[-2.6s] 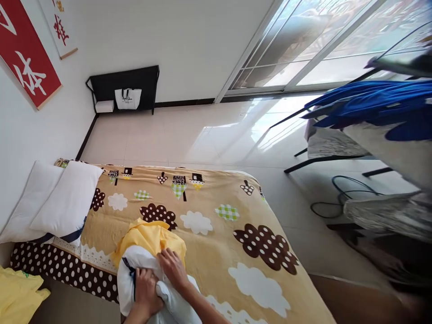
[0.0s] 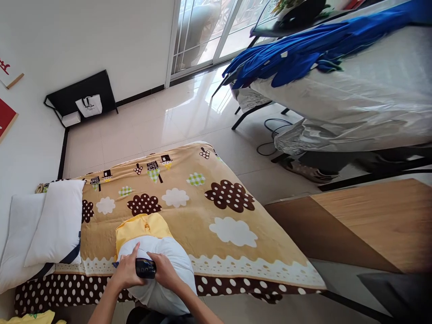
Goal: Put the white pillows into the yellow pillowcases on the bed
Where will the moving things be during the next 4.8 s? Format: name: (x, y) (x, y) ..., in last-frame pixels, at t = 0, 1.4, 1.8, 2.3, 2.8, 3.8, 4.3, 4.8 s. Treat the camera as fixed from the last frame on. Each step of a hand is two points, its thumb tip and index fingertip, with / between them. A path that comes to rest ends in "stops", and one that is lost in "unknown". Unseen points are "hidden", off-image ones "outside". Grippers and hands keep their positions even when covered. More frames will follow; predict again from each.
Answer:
white pillow with navy trim: (157, 272) (160, 282) (155, 287) (155, 288) (154, 288) (154, 283) (142, 275) (146, 270)
yellow pillowcase: (142, 228) (142, 228) (142, 228) (142, 228) (142, 228) (132, 236) (115, 237) (117, 236)
left hand: (147, 286)/(140, 245) (138, 272)/(140, 270) (140, 271)/(139, 268) unknown
right hand: (154, 269)/(144, 259) (186, 258)/(193, 253) (175, 296)/(167, 285) (154, 264)/(155, 257) (138, 269)/(139, 254) (138, 258)/(137, 257) (123, 262)/(121, 263) (126, 253)/(128, 253)

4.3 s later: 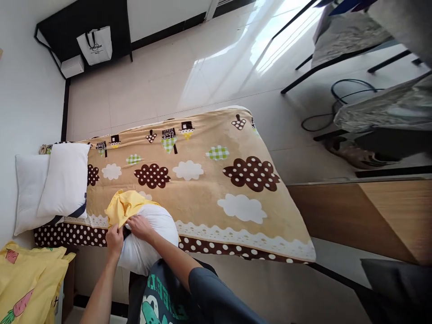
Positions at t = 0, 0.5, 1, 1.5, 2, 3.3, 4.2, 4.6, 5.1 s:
white pillow with navy trim: (149, 238) (152, 234) (156, 233) (155, 220) (149, 211) (146, 206) (145, 211) (143, 219) (137, 227)
yellow pillowcase: (124, 206) (126, 205) (127, 201) (129, 196) (132, 189) (126, 188) (139, 190) (141, 193) (145, 198)
left hand: (120, 225)/(123, 230) (135, 239)/(128, 227) unknown
right hand: (130, 226)/(128, 226) (134, 219)/(135, 218) (154, 210)/(153, 201) (142, 219)/(143, 205) (136, 211)/(133, 208) (136, 201)/(133, 192) (130, 210)/(127, 203) (128, 221)/(124, 215) (120, 226)/(112, 223)

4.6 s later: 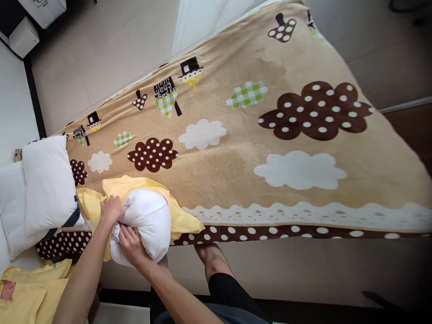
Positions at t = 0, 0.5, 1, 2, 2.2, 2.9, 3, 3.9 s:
white pillow with navy trim: (142, 226) (137, 236) (134, 229) (124, 212) (134, 223) (137, 217) (136, 215) (131, 195)
yellow pillowcase: (132, 191) (138, 197) (141, 198) (127, 188) (117, 188) (120, 185) (119, 184) (130, 198)
left hand: (127, 203)/(120, 201) (113, 212)/(116, 211) (105, 197)/(107, 194) (98, 197)/(92, 186) (100, 208)/(96, 192) unknown
right hand: (121, 234)/(115, 225) (113, 242)/(102, 240) unknown

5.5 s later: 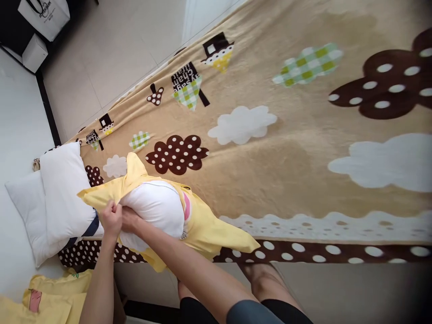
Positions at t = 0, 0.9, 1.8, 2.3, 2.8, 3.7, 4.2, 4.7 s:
white pillow with navy trim: (151, 214) (141, 223) (147, 230) (143, 227) (145, 220) (145, 226) (142, 213) (138, 188)
yellow pillowcase: (162, 214) (171, 220) (176, 225) (181, 223) (172, 226) (170, 231) (167, 227) (161, 228)
left hand: (116, 205)/(113, 214) (112, 196)/(116, 193) (126, 193)/(123, 198) (122, 190)/(123, 193) (116, 187)/(120, 188) (125, 182)/(128, 184) (128, 185)/(129, 177) (130, 221)/(126, 214)
right hand: (112, 215)/(112, 217) (123, 231)/(120, 221) (143, 219)/(129, 208) (135, 209)/(135, 207) (145, 206)/(135, 193) (136, 224)/(137, 207) (136, 200)/(137, 186) (168, 194)/(167, 185)

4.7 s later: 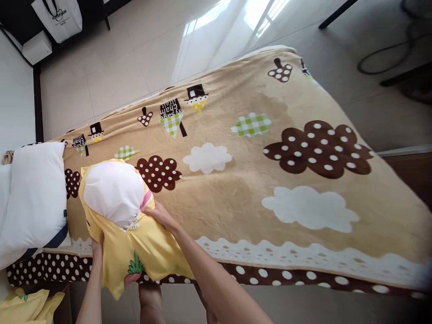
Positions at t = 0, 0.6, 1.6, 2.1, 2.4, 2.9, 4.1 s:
white pillow with navy trim: (116, 196) (157, 230) (155, 228) (154, 230) (149, 216) (138, 240) (134, 226)
yellow pillowcase: (132, 238) (127, 212) (138, 198) (136, 204) (131, 208) (127, 213) (124, 207)
left hand: (102, 229)/(99, 221) (96, 216)/(92, 210) (129, 219)/(131, 220) (101, 260)/(103, 260) unknown
right hand: (143, 205)/(143, 197) (188, 269)/(179, 255) (140, 216)/(132, 207) (218, 201)/(210, 203) (191, 191)/(188, 202) (186, 230)/(189, 242) (193, 191)/(183, 181)

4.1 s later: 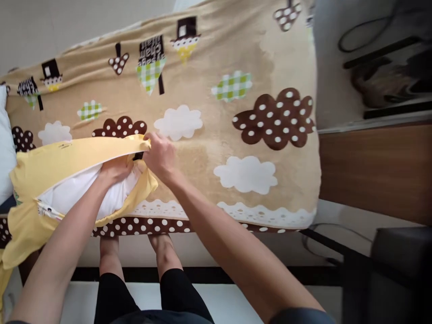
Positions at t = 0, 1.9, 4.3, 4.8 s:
white pillow with navy trim: (84, 191) (88, 201) (98, 207) (87, 203)
yellow pillowcase: (74, 171) (78, 175) (80, 179) (76, 176)
left hand: (130, 159)/(133, 152) (139, 166)/(139, 152) unknown
right hand: (150, 153)/(142, 143) (141, 163)/(133, 150) (149, 166)/(142, 157) (139, 169)/(134, 169)

